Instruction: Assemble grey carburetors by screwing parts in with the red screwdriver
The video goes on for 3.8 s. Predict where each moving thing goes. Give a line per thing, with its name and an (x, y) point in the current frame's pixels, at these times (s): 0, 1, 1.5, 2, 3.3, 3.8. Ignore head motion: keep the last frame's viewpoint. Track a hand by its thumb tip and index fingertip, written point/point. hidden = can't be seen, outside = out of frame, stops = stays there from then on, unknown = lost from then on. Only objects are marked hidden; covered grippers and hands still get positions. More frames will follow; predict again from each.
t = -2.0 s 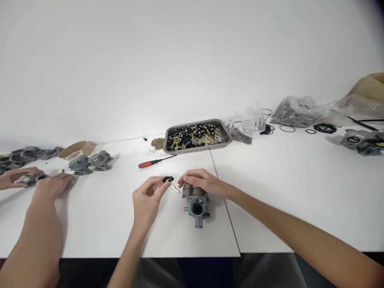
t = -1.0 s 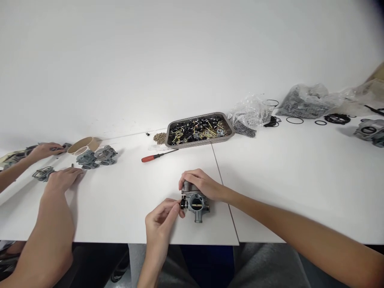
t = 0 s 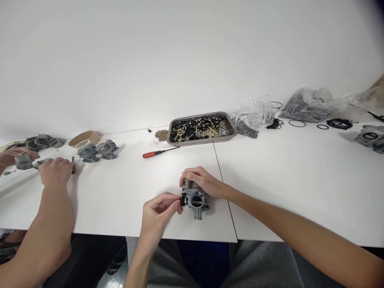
red-handled screwdriver: (155, 153) (155, 153) (155, 153) (155, 153) (161, 153) (141, 139)
left hand: (181, 200)/(181, 200) (183, 204)/(183, 202) (179, 204)/(179, 202) (182, 205)/(184, 205) (162, 158)/(160, 155) (139, 134)/(142, 141)
right hand: (183, 172)/(182, 188) (183, 175)/(182, 190) (183, 177)/(182, 191) (183, 177)/(183, 191) (190, 163)/(186, 176) (190, 161)/(186, 175)

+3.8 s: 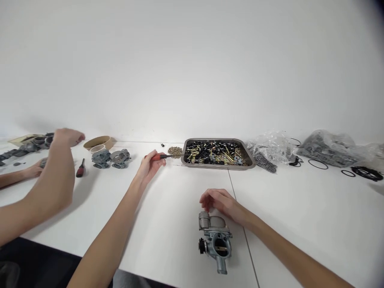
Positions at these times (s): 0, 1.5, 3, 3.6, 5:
red-handled screwdriver: (161, 156) (152, 159) stops
round brass plate: hidden hidden (220, 212) (222, 247) (222, 246)
left hand: (158, 151)/(159, 157) (151, 155)/(150, 159) (150, 156)/(149, 159) (150, 156)/(148, 159) (148, 153)/(146, 157)
right hand: (209, 190)/(203, 204) (250, 135)/(246, 136) (222, 212)/(217, 216) (228, 244)/(222, 250) (220, 233)/(215, 227)

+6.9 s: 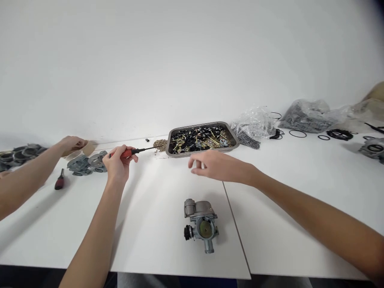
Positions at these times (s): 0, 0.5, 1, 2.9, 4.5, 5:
red-handled screwdriver: (132, 152) (154, 159) (155, 160) hidden hidden (184, 177)
small brass screw: (158, 147) (191, 161) (190, 163) hidden hidden hidden
left hand: (128, 147)/(128, 153) (151, 151)/(153, 156) (152, 152)/(154, 157) unknown
right hand: (194, 172)/(193, 171) (189, 167)/(187, 160) (189, 167)/(191, 168) (218, 245)/(184, 232) (216, 241)/(186, 232) (220, 242)/(186, 233)

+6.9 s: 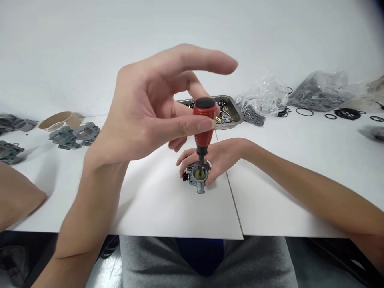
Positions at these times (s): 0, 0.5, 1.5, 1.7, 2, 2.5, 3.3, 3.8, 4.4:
grey carburetor: (198, 174) (198, 174) (198, 174) (198, 174) (199, 174) (188, 170) stops
left hand: (213, 126)/(233, 87) (208, 125)/(226, 107) (212, 135)/(233, 101) (209, 137)/(233, 120) (206, 136)/(229, 117) (212, 121)/(215, 87) (210, 140)/(223, 102) (210, 137)/(223, 100) (215, 138)/(223, 87)
right hand: (211, 187)/(183, 180) (211, 186)/(183, 179) (211, 185)/(184, 180) (211, 185)/(184, 180) (212, 184)/(181, 175) (211, 94)/(195, 99) unknown

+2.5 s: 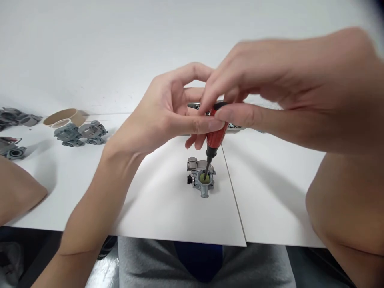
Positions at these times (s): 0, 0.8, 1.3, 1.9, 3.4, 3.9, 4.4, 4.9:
red-handled screwdriver: (215, 136) (222, 138) (223, 133) (217, 130) (216, 138) (213, 139) (207, 133) (207, 129)
left hand: (227, 129)/(231, 96) (223, 147)/(238, 111) (223, 144)/(238, 108) (227, 145)/(237, 96) (240, 152)/(232, 122) (226, 155)/(226, 131) (216, 139)/(249, 119) (256, 123)/(264, 120)

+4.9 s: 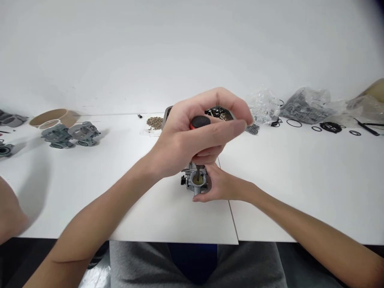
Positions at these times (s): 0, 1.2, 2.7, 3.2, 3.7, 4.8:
red-handled screwdriver: (199, 132) (205, 137) (218, 151) (208, 151) (202, 151) hidden
left hand: (242, 126)/(249, 124) (262, 128)/(254, 132) unknown

